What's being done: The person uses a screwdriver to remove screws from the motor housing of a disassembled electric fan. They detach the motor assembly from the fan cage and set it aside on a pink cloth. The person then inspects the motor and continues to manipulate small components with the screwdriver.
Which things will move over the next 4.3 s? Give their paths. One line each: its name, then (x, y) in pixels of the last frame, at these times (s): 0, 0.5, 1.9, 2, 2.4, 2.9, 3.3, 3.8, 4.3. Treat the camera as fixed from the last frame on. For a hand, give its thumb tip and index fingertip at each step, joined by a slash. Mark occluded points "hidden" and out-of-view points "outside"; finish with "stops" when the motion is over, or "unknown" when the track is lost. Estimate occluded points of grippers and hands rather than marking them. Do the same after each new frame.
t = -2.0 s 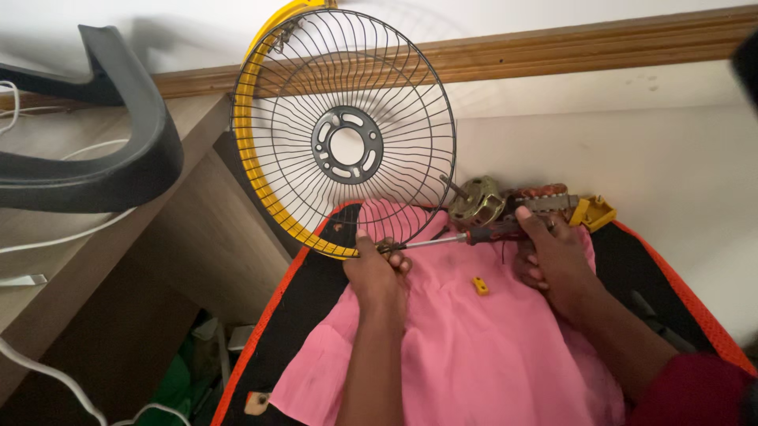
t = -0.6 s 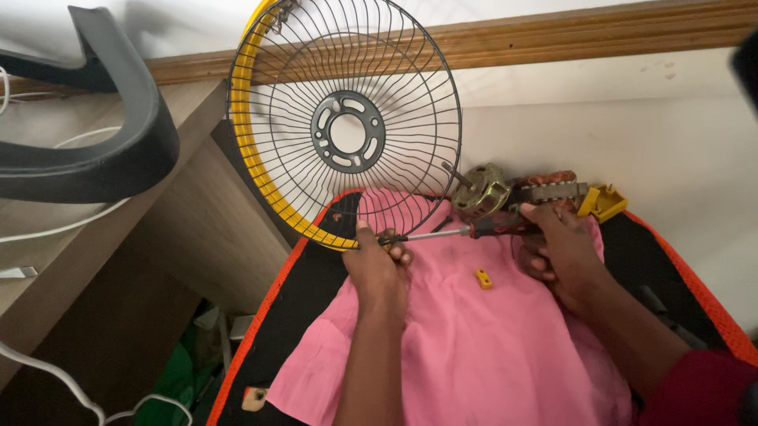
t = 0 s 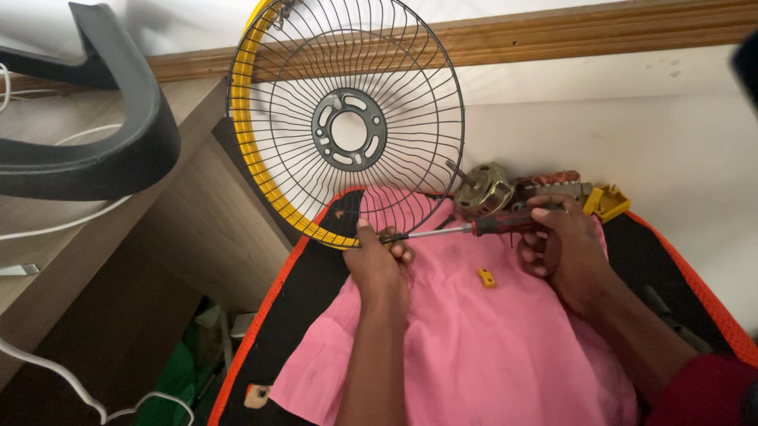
right hand: (540, 212)/(536, 203) (542, 222)/(540, 208) (539, 205)/(539, 214) (543, 208)/(536, 208) (536, 204)/(537, 213) (545, 203)/(542, 206) (538, 194)/(539, 213) (539, 204)/(536, 211) (535, 203)/(532, 210)

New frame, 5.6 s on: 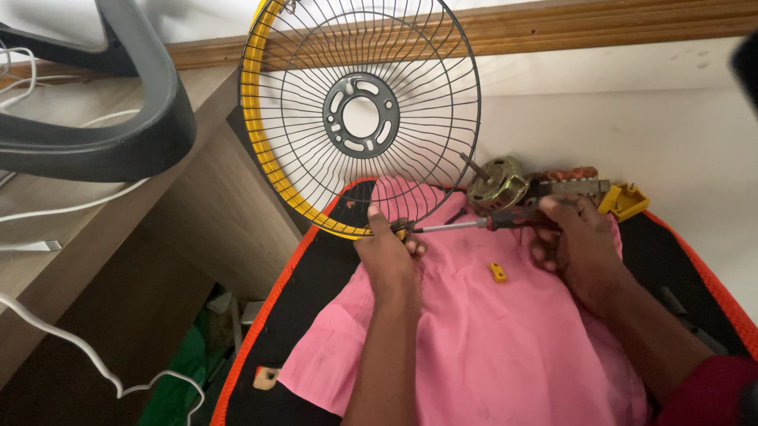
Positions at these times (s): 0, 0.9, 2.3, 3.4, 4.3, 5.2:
black wire fan grille: (361, 115) (362, 115) (361, 110) (426, 97) (431, 107) (416, 111)
curved yellow plastic strip: (251, 112) (253, 112) (249, 118) (301, 105) (307, 120) (299, 111)
red and black handled screwdriver: (497, 220) (500, 219) (476, 247) (509, 269) stops
left hand: (373, 208)/(395, 224) (375, 206)/(403, 229) (381, 206)/(397, 220) (403, 204)/(398, 212) (397, 202)/(409, 217) (387, 209)/(391, 212)
right hand: (551, 207)/(548, 209) (562, 212)/(551, 209) (507, 214)/(518, 211) (437, 231)/(432, 222) (447, 233)/(446, 216) (524, 252)/(519, 240)

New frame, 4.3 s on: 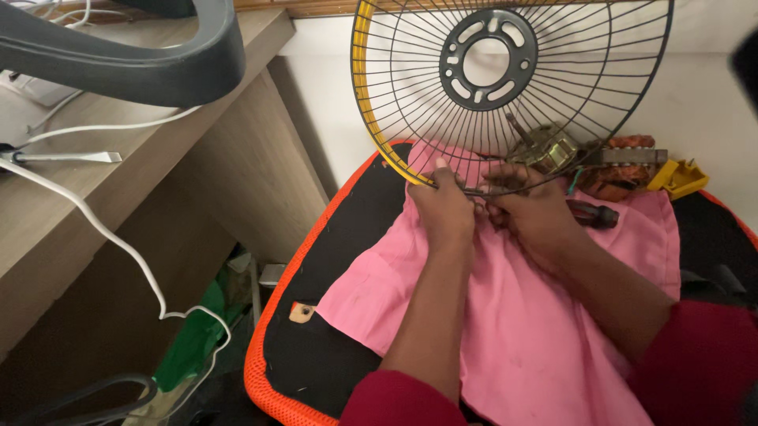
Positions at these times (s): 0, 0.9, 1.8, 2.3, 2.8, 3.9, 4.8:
black wire fan grille: (488, 59) (485, 60) (490, 56) (492, 49) (467, 59) (464, 112) (487, 166)
curved yellow plastic strip: (360, 65) (353, 54) (362, 49) (362, 48) (336, 55) (360, 39) (487, 30)
small yellow plastic clip: hidden hidden (487, 200) hidden hidden (552, 229) (552, 229)
left hand: (441, 157)/(450, 175) (429, 164)/(432, 169) (434, 162)/(464, 171) (421, 159)/(480, 167) (407, 159)/(424, 173) (336, 172)/(304, 154) (361, 172)/(354, 156)
right hand: (488, 193)/(488, 176) (567, 217)/(562, 206) (483, 196)/(478, 177) (483, 191)/(492, 170) (512, 234)/(516, 244) (518, 189)/(522, 166) outside/(592, 30)

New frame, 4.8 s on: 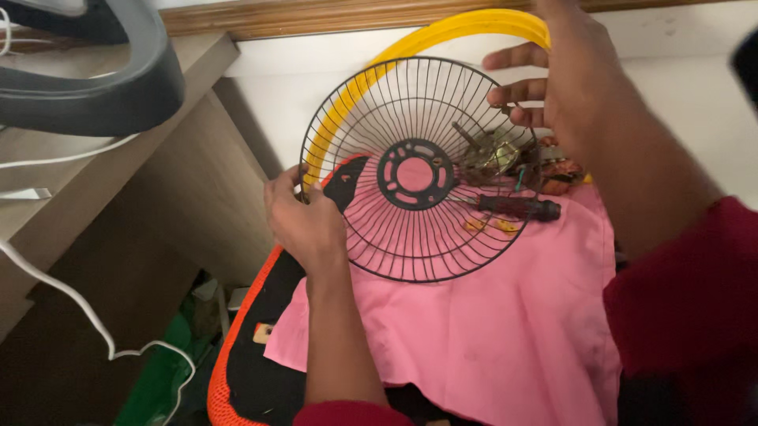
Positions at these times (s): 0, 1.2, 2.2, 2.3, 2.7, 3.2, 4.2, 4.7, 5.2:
black wire fan grille: (415, 174) (424, 184) (370, 207) stops
curved yellow plastic strip: (415, 43) (433, 71) (389, 144) (395, 149) (391, 160) (376, 154) stops
left hand: (312, 187)/(303, 172) (317, 180)/(312, 173) (267, 202)/(259, 196) (271, 200)/(262, 195) (340, 164)/(325, 147) (400, 174)/(375, 166) (468, 219)/(465, 213) (471, 212)/(465, 212) (472, 212)/(466, 214)
right hand: (542, 3)/(512, 37) (534, 151)/(537, 141) (511, 165)/(504, 169) (527, 157)/(514, 173) (491, 213)/(490, 197) (472, 222)/(480, 179) (470, 225)/(467, 207) (460, 234)/(458, 201) (464, 224)/(466, 197)

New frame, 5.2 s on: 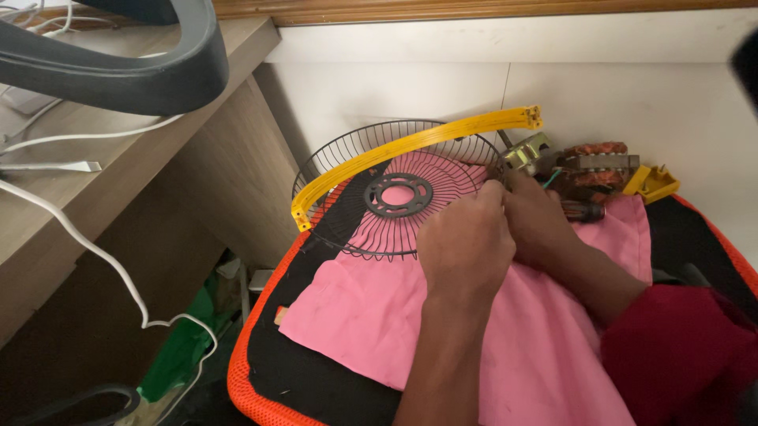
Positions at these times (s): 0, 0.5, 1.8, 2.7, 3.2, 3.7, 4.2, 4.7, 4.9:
left hand: (499, 209)/(492, 211) (503, 208)/(492, 212) (500, 211)/(500, 207) (502, 219)/(492, 213) (501, 213)/(493, 213) (506, 205)/(494, 212) (503, 206)/(495, 212) (501, 203)/(493, 209) (502, 188)/(492, 192)
right hand: (486, 224)/(490, 198) (487, 227)/(491, 198) (501, 219)/(505, 198) (533, 205)/(531, 189) (563, 185)/(587, 153) (568, 178)/(644, 146) (587, 171)/(646, 151) (626, 153)/(649, 136) (603, 153)/(627, 133)

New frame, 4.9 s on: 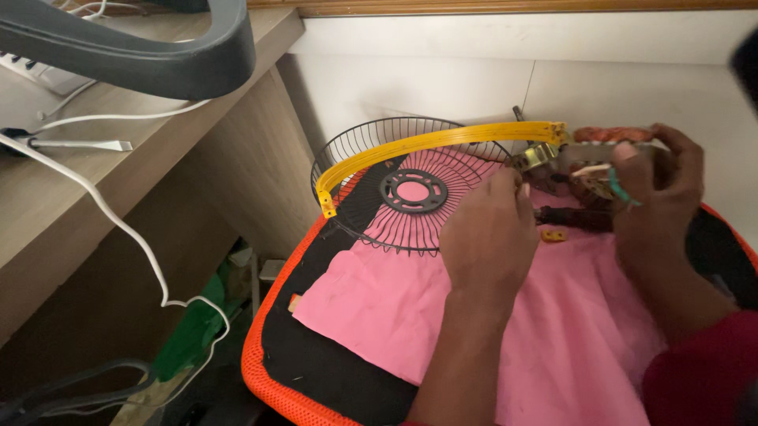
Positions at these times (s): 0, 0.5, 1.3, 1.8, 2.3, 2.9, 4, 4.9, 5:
red and black handled screwdriver: (552, 215) (552, 215) (552, 215) (552, 215) (576, 208) (563, 215) (566, 221) (606, 179) (619, 172)
copper-wound motor stator: (609, 157) (560, 157) (529, 165) (491, 156) (487, 166) (495, 161) (474, 159) stops
left hand: (526, 184)/(515, 188) (512, 124)/(518, 132) (495, 140)/(515, 135) (462, 145)/(442, 131) (454, 151)/(462, 141) (460, 141)/(452, 132) (491, 159)/(457, 135) (490, 161)/(482, 159) (488, 157)/(482, 156)
right hand: (626, 154)/(652, 136) (574, 170)/(590, 130) (523, 200)/(562, 139) (607, 157)/(609, 165) (549, 216)/(544, 205) (534, 220)/(530, 207) (582, 229)/(572, 208) (683, 161)/(680, 158) (696, 167)/(692, 167)

